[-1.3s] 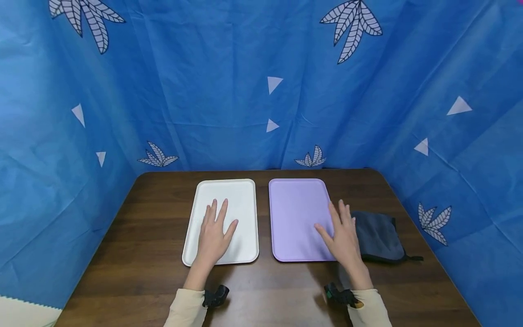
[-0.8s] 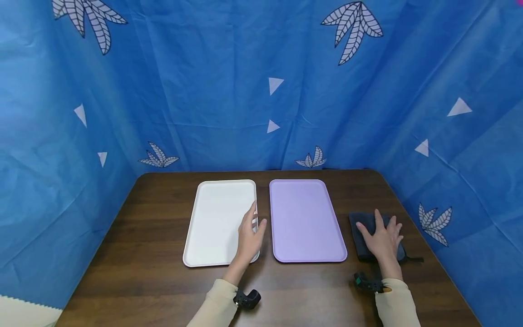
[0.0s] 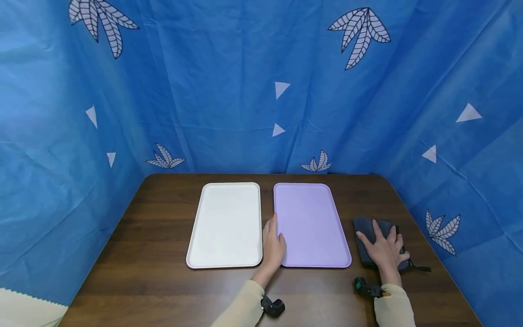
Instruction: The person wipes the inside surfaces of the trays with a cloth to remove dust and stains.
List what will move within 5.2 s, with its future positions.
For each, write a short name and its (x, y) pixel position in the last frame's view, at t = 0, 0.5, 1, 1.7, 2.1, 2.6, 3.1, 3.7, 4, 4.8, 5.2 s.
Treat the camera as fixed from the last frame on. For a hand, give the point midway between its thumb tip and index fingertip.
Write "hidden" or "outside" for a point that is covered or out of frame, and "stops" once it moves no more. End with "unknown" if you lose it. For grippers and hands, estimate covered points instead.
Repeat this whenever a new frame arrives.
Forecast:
dark gray cloth: (381, 243) (378, 243) (377, 243) (377, 244) (381, 233) (360, 205) (340, 190) (329, 188) (316, 189) (292, 192) (290, 194)
left hand: (277, 225) (277, 228) (274, 228) (275, 225) (272, 221) (266, 217) stops
right hand: (370, 228) (370, 228) (372, 230) (373, 231) (383, 217) (360, 186) (338, 170) (326, 169) (311, 169) (282, 174) (279, 176)

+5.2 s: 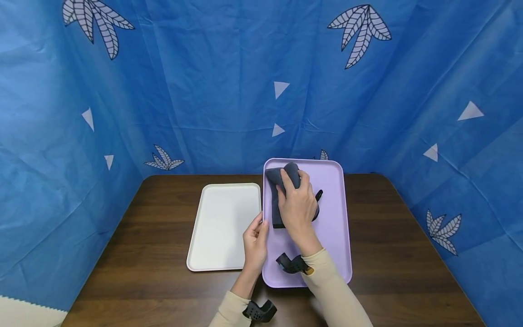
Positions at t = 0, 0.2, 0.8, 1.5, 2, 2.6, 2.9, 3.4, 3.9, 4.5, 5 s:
dark gray cloth: (290, 196) (294, 197) (315, 196) (325, 198) (314, 199) (297, 202) (289, 206) (298, 205) (315, 205) (327, 207) (320, 208)
right hand: (279, 177) (284, 178) (311, 177) (322, 178) (310, 179) (287, 184) (278, 188) (289, 187) (310, 186) (325, 187) (315, 189)

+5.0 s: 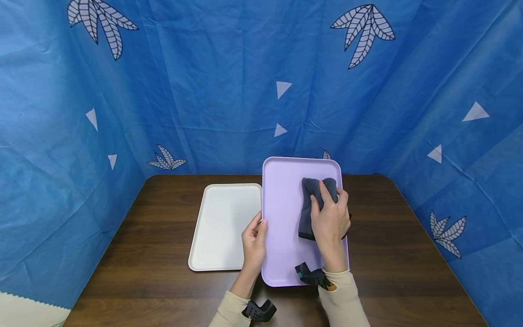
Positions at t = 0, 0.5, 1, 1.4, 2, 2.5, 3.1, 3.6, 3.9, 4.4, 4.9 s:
dark gray cloth: (322, 209) (306, 211) (291, 214) (292, 215) (313, 214) (330, 214) (323, 215) (311, 217) (298, 219) (289, 222) (297, 222)
right hand: (317, 189) (299, 192) (280, 196) (281, 196) (306, 195) (326, 195) (319, 196) (304, 197) (289, 200) (277, 204) (286, 203)

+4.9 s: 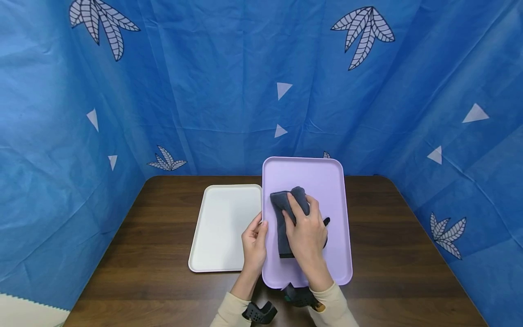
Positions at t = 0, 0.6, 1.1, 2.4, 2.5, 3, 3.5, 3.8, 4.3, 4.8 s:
dark gray cloth: (297, 223) (318, 223) (330, 224) (294, 228) (292, 228) (291, 229) (305, 229) (318, 230) (331, 232) (328, 233)
right hand: (286, 204) (313, 204) (327, 204) (284, 209) (281, 210) (279, 211) (296, 210) (311, 210) (327, 213) (324, 213)

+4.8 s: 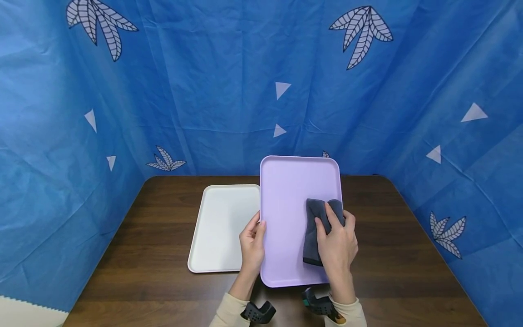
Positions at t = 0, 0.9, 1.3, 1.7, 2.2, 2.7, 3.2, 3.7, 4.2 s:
dark gray cloth: (327, 233) (300, 233) (290, 236) (291, 235) (300, 235) (315, 236) (331, 238) (327, 239) (314, 239)
right hand: (323, 213) (291, 214) (278, 216) (278, 217) (288, 216) (308, 216) (326, 218) (324, 219) (307, 219)

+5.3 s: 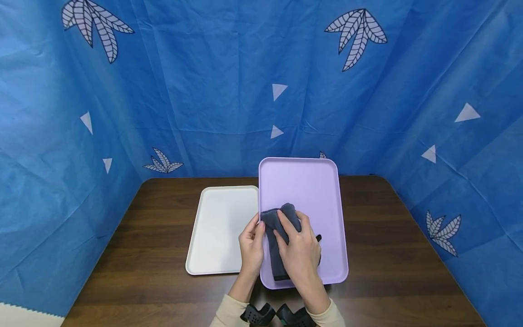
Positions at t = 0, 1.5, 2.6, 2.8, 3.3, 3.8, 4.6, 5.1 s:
dark gray cloth: (289, 243) (329, 243) (310, 244) (305, 245) (289, 248) (288, 249) (311, 247) (328, 245)
right hand: (276, 223) (325, 223) (304, 224) (296, 225) (277, 229) (275, 230) (304, 226) (324, 224)

